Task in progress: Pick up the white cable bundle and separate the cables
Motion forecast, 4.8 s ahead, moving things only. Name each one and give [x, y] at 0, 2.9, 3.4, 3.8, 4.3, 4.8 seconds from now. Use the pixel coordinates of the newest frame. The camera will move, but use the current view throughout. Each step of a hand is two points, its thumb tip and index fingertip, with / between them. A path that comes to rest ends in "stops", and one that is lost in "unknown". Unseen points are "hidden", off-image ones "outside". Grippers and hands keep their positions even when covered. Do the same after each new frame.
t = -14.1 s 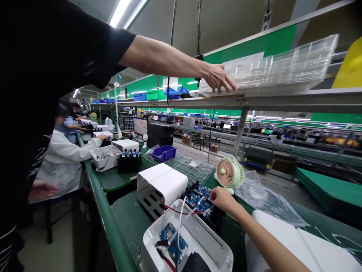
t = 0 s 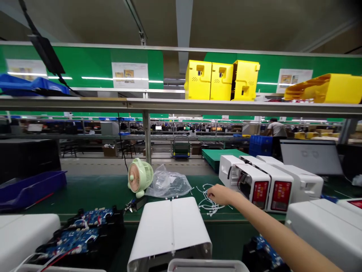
white cable bundle: [210, 199] [217, 164] outside outside outside outside
right hand: [212, 196]/[210, 200] [208, 152]/[208, 155] outside outside outside [182, 220]/[169, 233]

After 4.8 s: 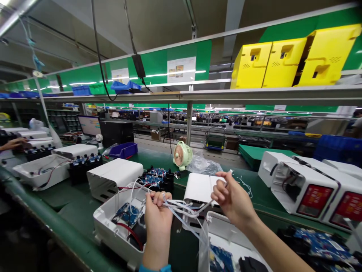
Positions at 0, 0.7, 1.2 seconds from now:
white cable bundle: [187, 209] [175, 205] [170, 205]
right hand: [229, 171]/[219, 176] [185, 189]/[181, 196] [171, 204]/[170, 204]

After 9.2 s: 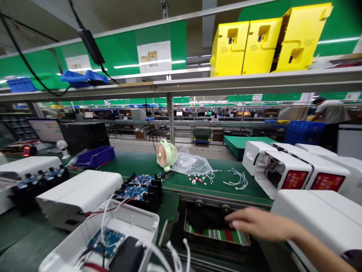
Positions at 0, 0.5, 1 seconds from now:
right hand: [234, 221]/[225, 217] outside [283, 241]/[275, 240]

